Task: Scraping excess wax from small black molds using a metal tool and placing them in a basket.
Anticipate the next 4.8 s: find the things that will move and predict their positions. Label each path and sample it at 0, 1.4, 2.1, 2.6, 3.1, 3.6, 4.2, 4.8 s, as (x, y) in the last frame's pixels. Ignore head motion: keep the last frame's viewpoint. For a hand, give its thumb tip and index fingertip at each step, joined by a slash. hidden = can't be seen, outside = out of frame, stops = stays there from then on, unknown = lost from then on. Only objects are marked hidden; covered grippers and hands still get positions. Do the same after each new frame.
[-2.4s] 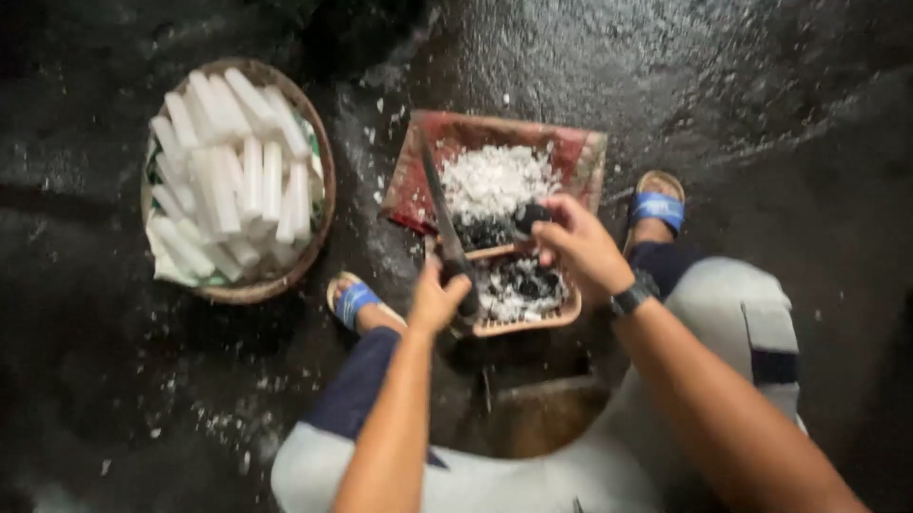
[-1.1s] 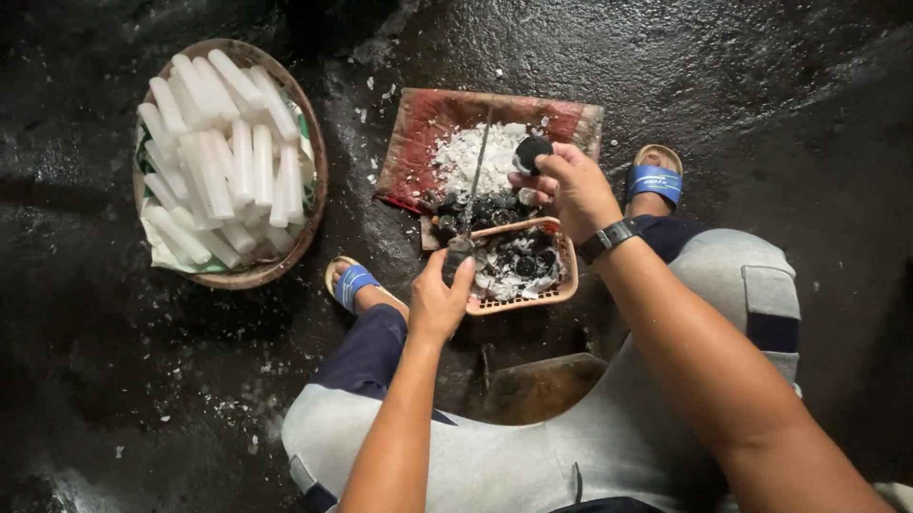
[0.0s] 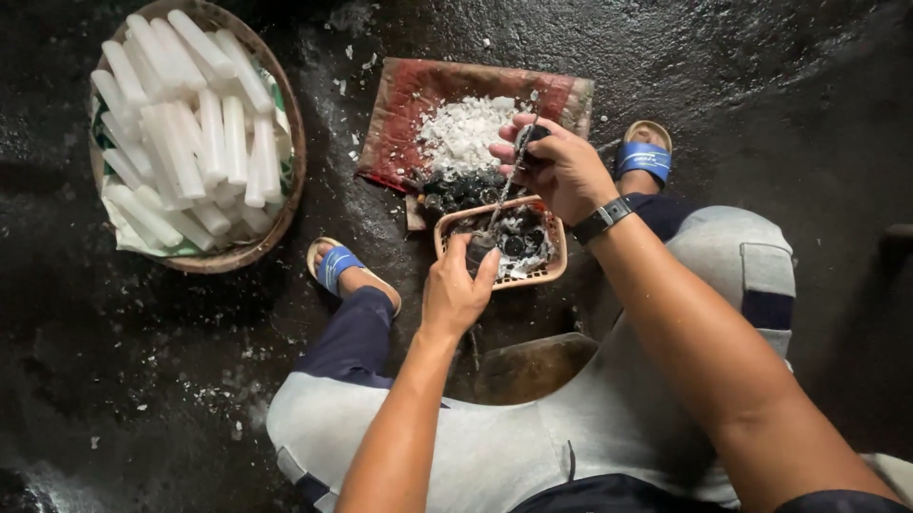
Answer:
long metal knife: (502, 197) (453, 170) (479, 169) (464, 168) (482, 163) (481, 166) (506, 184) (509, 180)
small black mold: (532, 141) (506, 126) (512, 126) (524, 120) (516, 118) (511, 130) (519, 136) (525, 134)
left hand: (493, 254)/(475, 241) (456, 233)/(440, 230) (468, 234)/(447, 224) (461, 228)/(446, 224) (475, 226)/(456, 217) (475, 228)/(455, 220) (505, 240)/(485, 232) (502, 234)/(480, 225)
right hand: (529, 148)/(517, 117) (502, 129)/(495, 103) (499, 129)/(490, 107) (516, 127)/(521, 105) (511, 136)/(514, 78) (527, 110)/(500, 137) (532, 104)/(497, 114) (547, 81)/(513, 125)

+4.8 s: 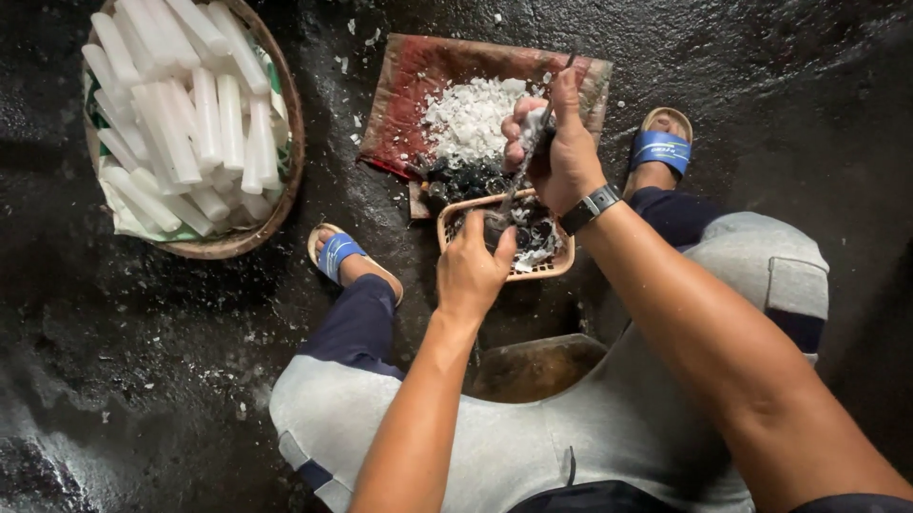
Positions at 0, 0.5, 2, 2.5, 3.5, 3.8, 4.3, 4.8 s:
long metal knife: (519, 174) (499, 157) (474, 150) (495, 153) (482, 145) (494, 145) (501, 146) (492, 143)
small black mold: (538, 130) (524, 128) (515, 110) (522, 98) stops
left hand: (510, 233)/(487, 221) (493, 210)/(481, 221) (474, 201)/(460, 212) (490, 205)/(476, 211) (483, 199)/(460, 196) (491, 203)/(470, 198) (492, 204)/(465, 193) (487, 202)/(476, 206)
right hand: (565, 72)/(525, 119) (519, 137)/(510, 106) (507, 119)/(495, 92) (514, 112)/(502, 76) (541, 75)/(509, 63) (541, 70)/(507, 61) (530, 83)/(500, 71) (533, 72)/(520, 58)

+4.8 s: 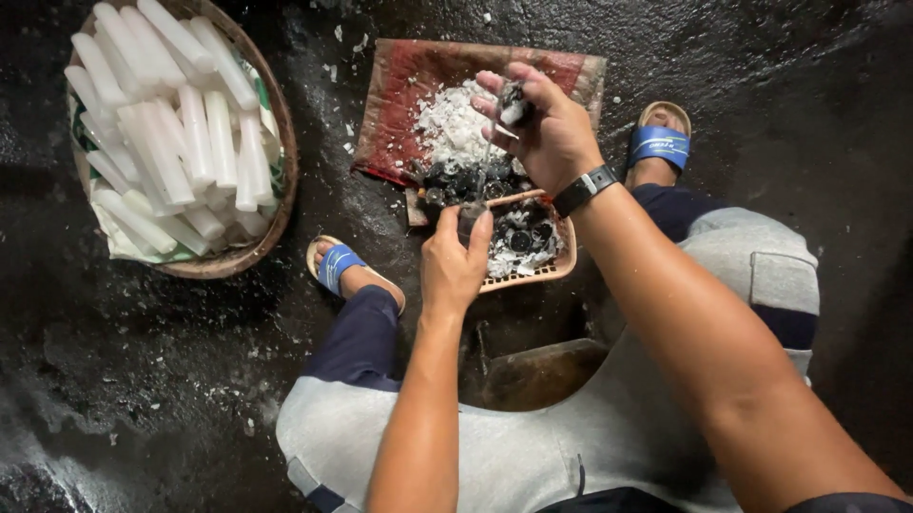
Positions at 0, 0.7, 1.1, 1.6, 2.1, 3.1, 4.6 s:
long metal knife: (486, 157) (501, 160) (486, 158) (486, 157) (510, 164) (501, 162) (472, 157)
left hand: (485, 218)/(474, 220) (495, 221)/(478, 214) (487, 217)/(466, 208) (486, 219)/(466, 211) (502, 226)/(484, 210) (494, 224)/(461, 216) (475, 222)/(450, 215)
right hand: (525, 84)/(511, 70) (562, 58)/(514, 65) (525, 95)/(513, 81) (528, 101)/(533, 90) (573, 45)/(524, 70) (549, 60)/(517, 100) (492, 133)/(483, 100)

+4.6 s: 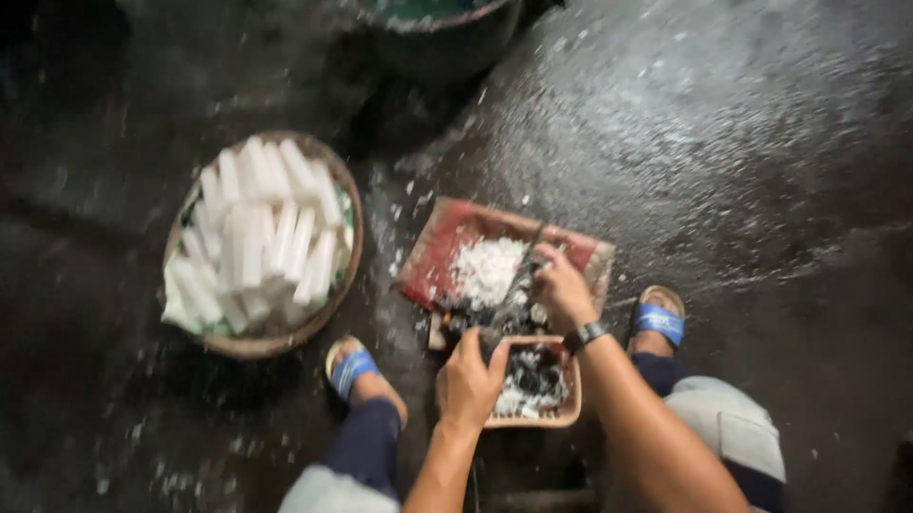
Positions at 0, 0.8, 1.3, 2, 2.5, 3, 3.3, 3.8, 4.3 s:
long metal knife: (511, 292) (478, 268) (372, 298) (454, 292) (485, 308) (524, 321) (538, 333) (528, 329) (549, 328)
small black mold: (538, 264) (548, 267) (560, 330) hidden hidden hidden hidden hidden hidden
small black mold: hidden hidden hidden (554, 376) (527, 352) (590, 302) (595, 293) (560, 286) (561, 290)
left hand: (505, 344)/(483, 334) (481, 324)/(467, 324) (375, 380)/(363, 366) (435, 362)/(411, 344) (473, 373)/(448, 354) (505, 384)/(488, 368) (518, 403)/(501, 383) (518, 380)/(501, 368) (540, 381)/(528, 368)
right hand: (527, 278)/(522, 252) (549, 266)/(550, 250) (564, 328)/(560, 323) (543, 407)/(547, 395) (536, 354)/(537, 349) (603, 296)/(601, 289) (596, 280)/(601, 281) (579, 270)/(552, 258) (590, 260)/(540, 264)

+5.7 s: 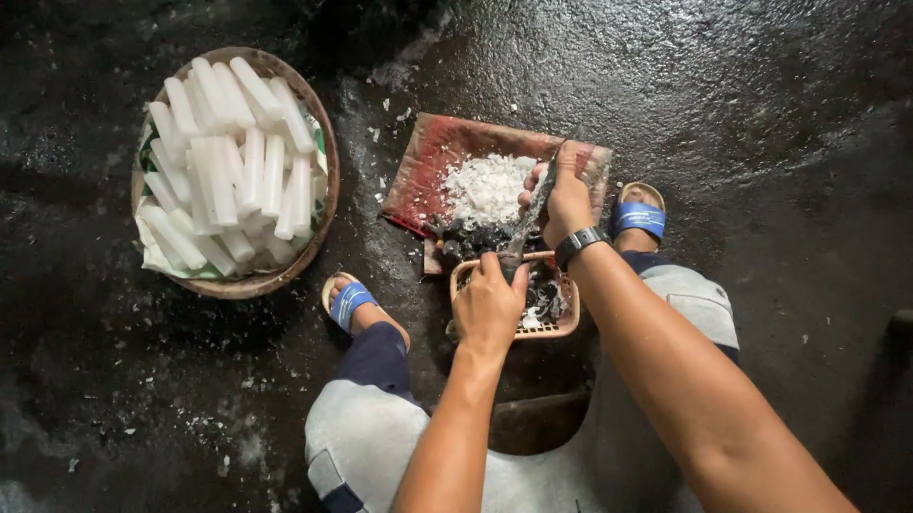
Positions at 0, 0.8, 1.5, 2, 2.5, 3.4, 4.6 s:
long metal knife: (528, 221) (527, 211) (520, 217) (523, 214) (520, 205) (499, 202) (503, 205)
small black mold: (542, 182) (535, 177) (529, 183) (540, 179) (528, 179) (514, 191) (511, 184)
left hand: (527, 270)/(495, 267) (527, 257)/(515, 269) (518, 262)/(496, 266) (522, 254)/(497, 260) (517, 245)/(518, 271) (497, 239)/(494, 262) (507, 240)/(491, 257)
right hand: (573, 144)/(537, 174) (575, 118)/(519, 142) (555, 132)/(512, 169) (568, 137)/(526, 166) (527, 149)/(511, 155) (511, 165)/(505, 166) (511, 157)/(500, 177)

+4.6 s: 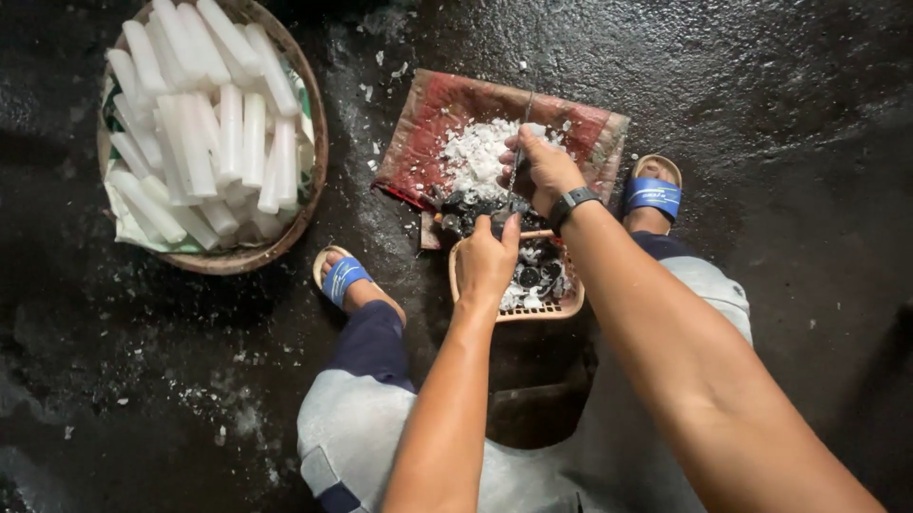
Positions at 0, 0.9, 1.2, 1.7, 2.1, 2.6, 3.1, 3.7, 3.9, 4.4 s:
long metal knife: (512, 178) (498, 178) (509, 180) (498, 180) (500, 178) (502, 182) (535, 187) (539, 196) (543, 196) (525, 193)
small black mold: (522, 154) (529, 145) (530, 149) (530, 145) (538, 141) (542, 143) (547, 153) (553, 170) (552, 174) (538, 167)
left hand: (515, 219)/(497, 235) (501, 218)/(485, 238) (507, 226)/(489, 239) (501, 222)/(488, 237) (502, 230)/(490, 242) (506, 227)/(494, 240) (532, 228)/(514, 241) (532, 240)/(507, 247) (535, 240)/(506, 243) (521, 225)/(529, 248)
right hand: (523, 123)/(510, 145) (526, 154)/(518, 126) (523, 155)/(525, 139) (528, 151)/(528, 131) (538, 154)/(545, 142) (531, 150)/(548, 142) (561, 119)/(537, 128) (578, 120)/(545, 161) (580, 124)/(550, 166) (534, 145)/(531, 150)

